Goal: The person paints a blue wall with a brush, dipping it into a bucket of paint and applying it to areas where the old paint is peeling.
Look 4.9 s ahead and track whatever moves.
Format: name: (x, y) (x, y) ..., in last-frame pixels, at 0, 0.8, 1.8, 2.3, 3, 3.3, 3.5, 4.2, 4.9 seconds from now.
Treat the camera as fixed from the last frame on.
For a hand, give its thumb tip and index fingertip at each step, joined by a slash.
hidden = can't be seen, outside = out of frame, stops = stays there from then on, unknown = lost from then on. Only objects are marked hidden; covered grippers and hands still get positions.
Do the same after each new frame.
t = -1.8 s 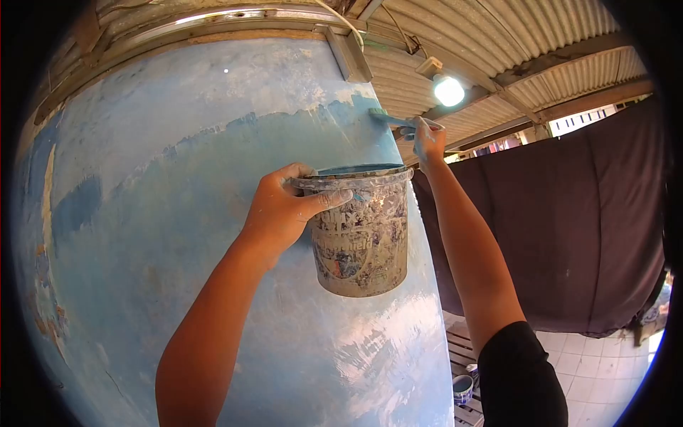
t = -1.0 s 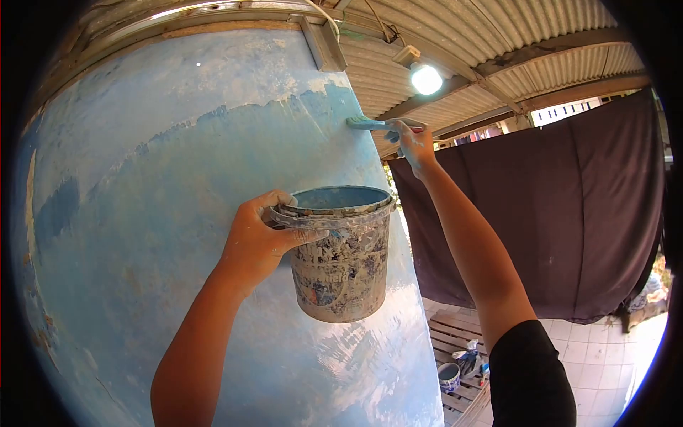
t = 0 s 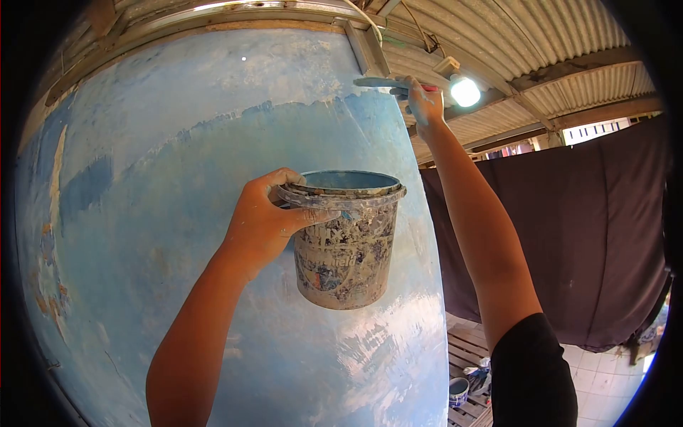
paint-splattered bucket: (344, 240) (349, 228) (306, 227) (299, 224) (296, 218) stops
paintbrush with red-tipped handle: (388, 83) (393, 135) (354, 105) (351, 108) (275, 80) (375, 85) (371, 77) (335, 68) (382, 68)
left hand: (329, 219)/(312, 193) (330, 207)/(310, 184) (286, 205)/(267, 177) (279, 200)/(258, 172) (273, 202)/(259, 177) (280, 199)/(263, 181) (279, 200)/(262, 180) (266, 204)/(254, 179) (264, 200)/(249, 171)
right hand: (404, 80)/(394, 86) (406, 117)/(401, 129) (367, 90)/(362, 100) (361, 97)/(361, 106) (275, 75)/(286, 83) (377, 76)/(385, 82) (366, 80)/(373, 82) (334, 74)/(343, 77) (379, 72)/(385, 76)

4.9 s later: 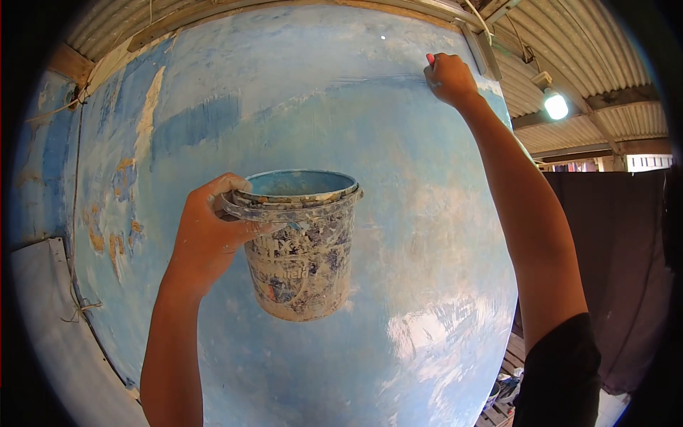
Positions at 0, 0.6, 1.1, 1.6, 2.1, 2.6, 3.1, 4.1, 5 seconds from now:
paint-splattered bucket: (299, 244) (295, 246) (290, 252) (289, 252) (288, 254) (287, 257) (296, 256) (300, 253) (303, 249)
paintbrush with red-tipped handle: (430, 61) (325, 85) (344, 87) (310, 65) (315, 112) (319, 122) (326, 119) (337, 120) (341, 129)
left hand: (266, 225)/(254, 192) (267, 229)/(256, 205) (262, 237)/(247, 210) (266, 241)/(249, 210) (268, 243)/(246, 215) (263, 251)/(248, 220) (274, 246)/(258, 212) (281, 242)/(267, 209) (284, 237)/(270, 202)
right hand: (426, 66)/(433, 70) (328, 72)/(335, 80) (353, 71)/(347, 77) (310, 64)/(319, 62) (313, 108)/(318, 90) (325, 129)/(324, 123) (331, 131)/(342, 128) (343, 122)/(336, 113) (354, 138)/(344, 129)

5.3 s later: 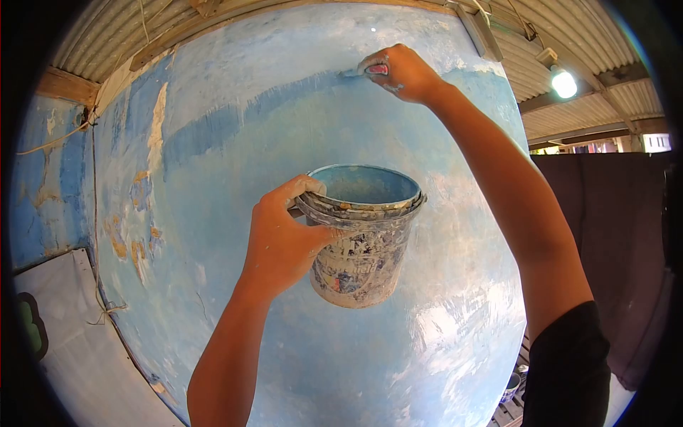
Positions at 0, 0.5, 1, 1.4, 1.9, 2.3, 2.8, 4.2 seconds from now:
paint-splattered bucket: (360, 236) (338, 239) (350, 261) (313, 280) (308, 302) (294, 329) (261, 345) (265, 363)
paintbrush with red-tipped handle: (363, 72) (348, 73) (363, 84) (363, 205) (345, 187) (319, 195) (313, 299) (268, 363)
left hand: (339, 230)/(324, 196) (320, 231)/(306, 200) (323, 262)/(311, 233) (290, 293)/(277, 264) (289, 326)/(273, 297) (282, 355)/(262, 328) (258, 369)/(236, 349) (269, 394)/(254, 390)
right hand: (375, 78)/(364, 68) (358, 79)/(351, 68) (373, 92)/(364, 81) (377, 209)/(368, 201) (359, 206)/(344, 196) (331, 196)/(320, 189) (329, 318)/(310, 309) (277, 372)/(267, 362)

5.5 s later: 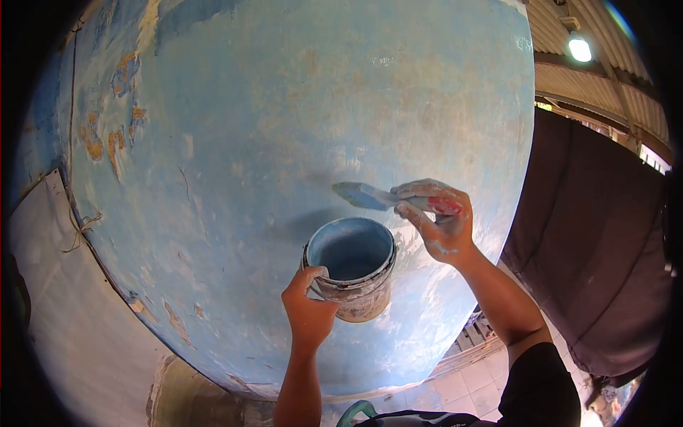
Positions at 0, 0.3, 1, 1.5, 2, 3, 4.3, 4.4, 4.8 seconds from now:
paint-splattered bucket: (351, 267) (341, 268) (317, 288) (301, 297) (291, 304) (262, 306) (275, 299) (271, 298) (272, 311)
paintbrush with red-tipped handle: (384, 199) (376, 177) (354, 244) (353, 200) (350, 165) (267, 248) (277, 284) (278, 262) (278, 249)
left hand: (340, 290)/(327, 273) (329, 295)/(319, 274) (310, 309)/(298, 292) (297, 319)/(283, 304) (290, 326)/(276, 313) (271, 330)/(254, 323) (288, 331)/(271, 327) (283, 328)/(265, 322) (278, 333)/(263, 326)
right hand: (401, 208)/(399, 196) (384, 205)/(374, 189) (366, 263)/(353, 249) (360, 228)/(345, 215) (357, 197)/(344, 180) (275, 253)/(265, 246) (290, 293)/(285, 283) (286, 273)/(281, 262) (292, 273)/(275, 264)

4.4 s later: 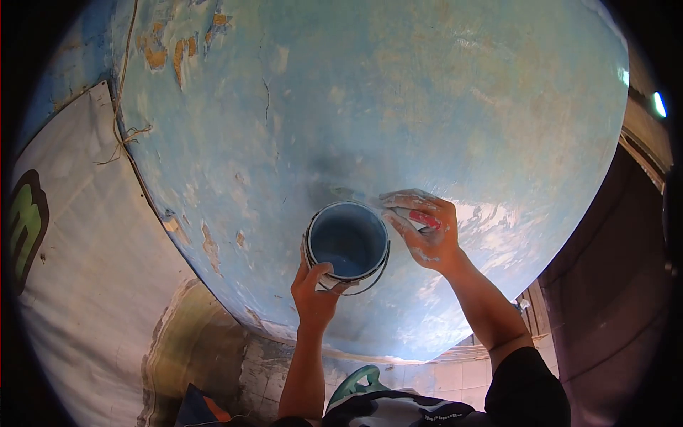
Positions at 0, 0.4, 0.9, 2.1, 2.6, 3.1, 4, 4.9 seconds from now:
paint-splattered bucket: (347, 244) (338, 259) (324, 263) (390, 274) (446, 279) (457, 284) (473, 290) (457, 299)
paintbrush with red-tipped handle: (382, 206) (363, 193) (354, 151) (425, 228) (470, 277) (471, 290) (524, 261) (520, 242)
left hand: (350, 280)/(334, 270) (338, 284)/(325, 274) (328, 292)/(312, 281) (385, 303)/(375, 289) (435, 312)/(434, 302) (447, 317)/(447, 305) (460, 312)/(458, 294) (442, 310)/(443, 296)
right hand: (387, 220)/(386, 206) (371, 222)/(356, 209) (357, 187)/(343, 169) (431, 231)/(431, 222) (472, 284)/(472, 278) (472, 301)/(471, 292) (534, 272)/(533, 265) (516, 265)/(519, 255)

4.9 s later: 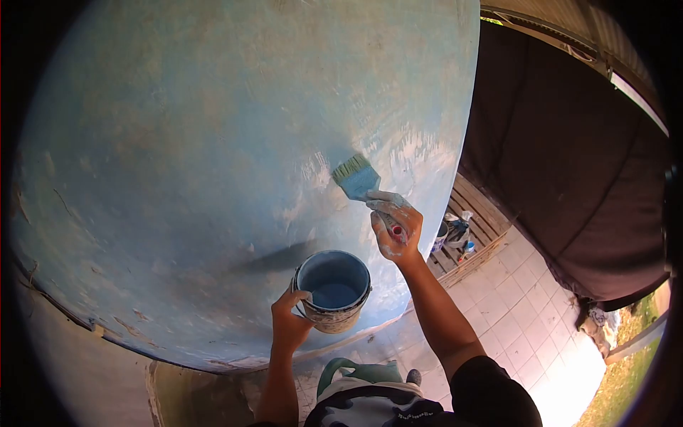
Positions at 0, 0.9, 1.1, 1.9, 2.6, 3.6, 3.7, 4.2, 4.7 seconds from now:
paint-splattered bucket: (332, 290) (316, 292) (321, 287) (331, 283) (348, 273) (367, 281) (367, 285) (360, 286) (366, 291)
paintbrush with red-tipped handle: (367, 189) (364, 245) (352, 206) (390, 162) (409, 168) (419, 237) (420, 242) (378, 287) (381, 290)
left hand: (321, 311)/(311, 296) (310, 315)/(297, 303) (320, 318)/(304, 305) (328, 318)/(311, 303) (343, 305)/(327, 289) (357, 311)/(347, 298) (354, 313)/(347, 300) (360, 315)/(351, 311) (362, 318)/(359, 310)
right hand: (377, 222)/(374, 208) (369, 255)/(366, 250) (366, 231)/(360, 219) (406, 181)/(399, 174) (419, 186)/(413, 181) (432, 237)/(428, 235) (442, 247)/(436, 242) (375, 289)/(377, 279) (379, 296)/(381, 287)

